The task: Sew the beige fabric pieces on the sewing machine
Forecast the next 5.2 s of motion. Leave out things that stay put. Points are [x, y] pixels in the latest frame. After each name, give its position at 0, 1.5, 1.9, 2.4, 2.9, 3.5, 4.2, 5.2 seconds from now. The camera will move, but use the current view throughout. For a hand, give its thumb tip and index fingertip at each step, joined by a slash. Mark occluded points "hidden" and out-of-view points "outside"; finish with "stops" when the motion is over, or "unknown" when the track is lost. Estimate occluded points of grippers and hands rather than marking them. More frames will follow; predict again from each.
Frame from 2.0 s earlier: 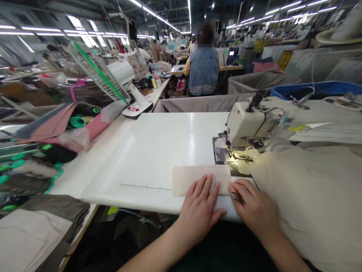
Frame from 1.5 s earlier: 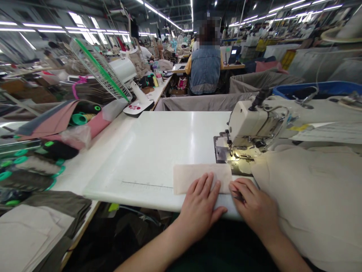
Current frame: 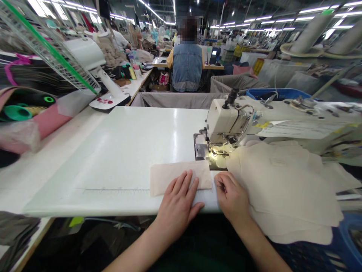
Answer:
folded beige fabric piece: [181, 177] [182, 179] [182, 180] [182, 177] [181, 179] [184, 190] [204, 209] [196, 175]
small dark thread snips: [222, 187] [216, 191] [216, 192] [221, 188] [221, 188] [217, 195] [216, 187] [218, 188]
right hand: [219, 180]/[215, 183] [210, 185]/[207, 179] [210, 185]/[207, 180] [216, 181]/[211, 176] [217, 181]/[211, 175] [207, 187]/[205, 185] [210, 182]/[204, 176] [210, 183]/[206, 177]

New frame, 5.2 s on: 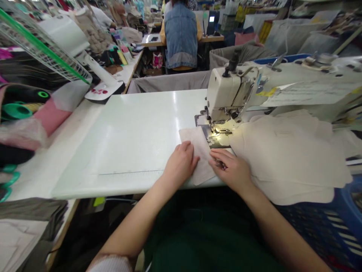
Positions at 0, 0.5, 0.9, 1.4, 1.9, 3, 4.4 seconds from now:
left hand: [196, 157]/[194, 151] [195, 171]/[195, 154] [195, 172]/[195, 153] [202, 180]/[201, 157] [202, 183]/[200, 161] [200, 186]/[201, 163] [191, 172]/[194, 168]
right hand: [212, 160]/[208, 155] [212, 161]/[209, 155] [212, 161]/[209, 156] [213, 159]/[209, 154] [215, 159]/[210, 154] [215, 159]/[209, 157] [224, 165]/[211, 155]

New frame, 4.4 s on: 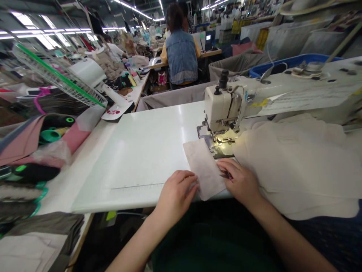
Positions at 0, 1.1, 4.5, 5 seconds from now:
folded beige fabric piece: [204, 168] [204, 169] [225, 189] [235, 186]
small dark thread snips: [226, 175] [222, 173] hidden [251, 211]
left hand: [196, 183]/[199, 179] [197, 196]/[209, 190] [213, 201]/[224, 183] [218, 199]/[218, 189]

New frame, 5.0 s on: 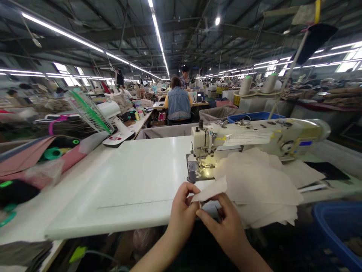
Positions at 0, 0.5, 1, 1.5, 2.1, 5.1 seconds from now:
folded beige fabric piece: [209, 195] [199, 189] [198, 207] [203, 211] [202, 213] hidden
small dark thread snips: [221, 215] [211, 221] [219, 219] [228, 204] [225, 206] hidden
left hand: [197, 206]/[197, 197] [204, 200]/[205, 194] [206, 196]/[206, 188] [207, 196]/[208, 189] [205, 194]/[205, 190] unknown
right hand: [201, 209]/[203, 201] [201, 208]/[196, 210] [206, 205]/[202, 201] [214, 196]/[211, 186] [212, 196]/[209, 188] unknown

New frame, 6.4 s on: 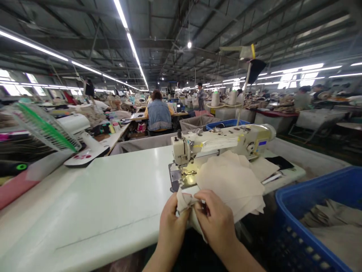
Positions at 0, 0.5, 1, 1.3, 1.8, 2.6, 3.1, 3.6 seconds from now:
folded beige fabric piece: [189, 208] [198, 212] [199, 217] [197, 207] [194, 225] [187, 217] [193, 208] [195, 210]
small dark thread snips: [204, 208] [210, 201] [208, 199] [219, 195] [205, 213] [207, 218] [207, 214] [210, 210]
left hand: [190, 203]/[191, 199] [197, 216]/[201, 210] [193, 202]/[199, 218] [196, 210]/[198, 205] [198, 217]/[199, 217] [187, 227]/[189, 229] [182, 223]/[192, 223] [190, 218]/[194, 226]
right hand: [201, 202]/[194, 202] [197, 198]/[195, 201] [193, 198]/[193, 200] [201, 195]/[202, 195] [200, 208]/[189, 204] [198, 216]/[188, 213] [203, 214]/[199, 216] [203, 216]/[198, 209]

